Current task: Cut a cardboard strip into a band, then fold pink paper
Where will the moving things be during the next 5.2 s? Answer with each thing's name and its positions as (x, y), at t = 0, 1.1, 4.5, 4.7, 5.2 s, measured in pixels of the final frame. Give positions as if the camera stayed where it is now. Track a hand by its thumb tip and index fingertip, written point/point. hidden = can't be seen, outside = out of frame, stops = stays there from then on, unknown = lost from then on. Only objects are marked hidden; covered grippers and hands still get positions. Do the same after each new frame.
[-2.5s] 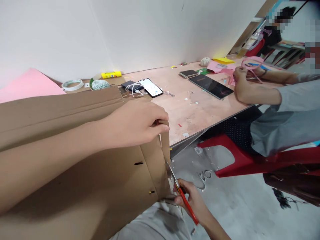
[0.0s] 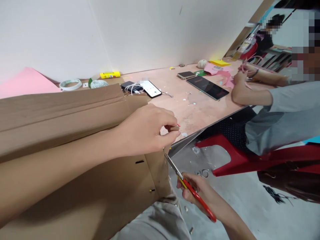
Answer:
red and yellow scissors: (185, 183) (216, 166) hidden hidden (120, 130)
large brown cardboard sheet: (82, 179) (51, 161) (23, 164) outside outside
long narrow cardboard strip: (169, 146) (163, 125) outside outside (12, 190)
left hand: (177, 131)/(169, 140) (116, 26)/(120, 67) unknown
right hand: (178, 194)/(182, 193) (203, 179)/(207, 174) (8, 58)/(16, 56) outside (34, 181)/(54, 192)

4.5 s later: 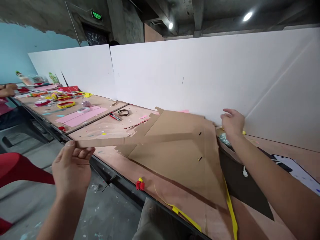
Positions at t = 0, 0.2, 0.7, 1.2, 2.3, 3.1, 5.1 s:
large brown cardboard sheet: (175, 153) (177, 143) stops
long narrow cardboard strip: (140, 140) (163, 158) (230, 196) (231, 200) (240, 192) (228, 185) (216, 178)
left hand: (74, 139)/(80, 145) (119, 140)/(119, 144) (227, 195)/(229, 199) (223, 208)/(234, 201) (189, 176)/(192, 179) (215, 181)/(215, 191) (205, 184)/(197, 175)
right hand: (221, 106)/(220, 105) (217, 131)/(213, 131) (241, 202)/(251, 226) (235, 202)/(241, 219) (258, 201)/(264, 220) (243, 195)/(244, 208) (271, 206)/(268, 217)

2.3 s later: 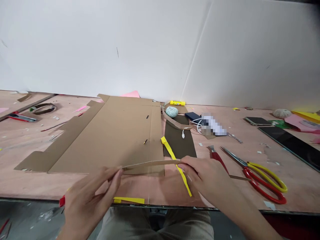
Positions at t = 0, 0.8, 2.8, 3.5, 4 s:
long narrow cardboard strip: (167, 162) (162, 159) (151, 157) (158, 152) (118, 161)
left hand: (116, 172)/(120, 172) (152, 160)/(154, 169) (134, 171)/(130, 164) (147, 155)/(153, 156) (152, 160)/(157, 163)
right hand: (182, 162)/(186, 175) (172, 163)/(174, 172) (191, 161)/(191, 169) (189, 163)/(189, 176) (179, 161)/(180, 167)

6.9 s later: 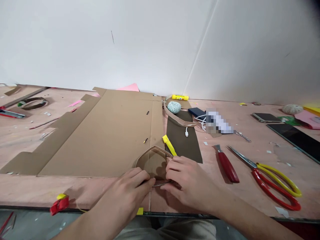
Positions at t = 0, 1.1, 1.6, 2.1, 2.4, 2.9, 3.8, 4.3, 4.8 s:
long narrow cardboard strip: (153, 150) (150, 169) (149, 167) (148, 167) (147, 169) (152, 171) (157, 170) (151, 171) (153, 172)
left hand: (143, 192)/(156, 191) (137, 187)/(146, 188) (127, 182)/(141, 186) (122, 179)/(138, 180) (121, 182)/(139, 183) (124, 192)/(151, 190) (135, 188)/(149, 181) (144, 196)/(151, 193) (145, 192)/(152, 194)
right hand: (162, 185)/(167, 184) (164, 154)/(151, 155) (168, 180)/(154, 144) (169, 182)/(154, 145) (164, 175)/(155, 143) (160, 151)/(157, 146) (161, 148)/(158, 145) (164, 194)/(161, 201) (162, 191)/(159, 198)

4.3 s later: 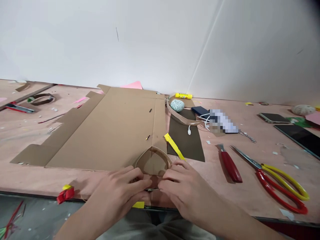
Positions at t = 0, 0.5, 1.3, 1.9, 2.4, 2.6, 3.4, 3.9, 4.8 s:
long narrow cardboard strip: (153, 167) (154, 168) (157, 167) (155, 171) (156, 170) (158, 170) (157, 170) (156, 169) (151, 176)
left hand: (145, 190)/(152, 188) (146, 186)/(153, 189) (145, 180)/(154, 170) (147, 154)/(153, 158) (147, 154)/(156, 157) (146, 156)/(158, 157) (148, 157)/(158, 158) (148, 155)/(155, 157) (153, 159)/(162, 155)
right hand: (165, 189)/(161, 195) (163, 186)/(160, 193) (164, 190)/(161, 198) (170, 185)/(164, 195) (168, 185)/(164, 195) (169, 184)/(164, 195) (169, 182)/(167, 195) (170, 181)/(168, 194) (166, 190)/(165, 201)

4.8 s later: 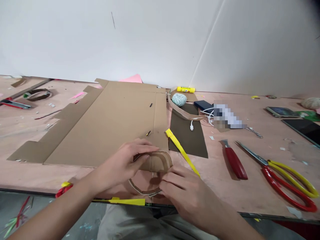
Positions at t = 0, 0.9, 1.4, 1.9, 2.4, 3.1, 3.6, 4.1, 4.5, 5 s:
long narrow cardboard strip: (150, 173) (148, 194) (148, 196) (155, 175) (157, 167) (161, 166) (160, 166) (158, 166) (160, 164) (160, 164)
left hand: (153, 156)/(162, 151) outside/(160, 157) outside/(160, 157) (136, 207)/(143, 144) (146, 190)/(161, 188) (158, 198)/(163, 192) (148, 192)/(160, 194) (149, 188)/(157, 189) (150, 191)/(152, 159) (151, 181)/(154, 149)
right hand: (166, 187)/(165, 198) (175, 198)/(174, 215) (174, 201)/(173, 215) (176, 188)/(176, 202) (172, 188)/(164, 192) (167, 189)/(169, 197) (168, 183)/(168, 191) (165, 187)/(166, 192) (170, 184)/(167, 195) (172, 177)/(161, 185)

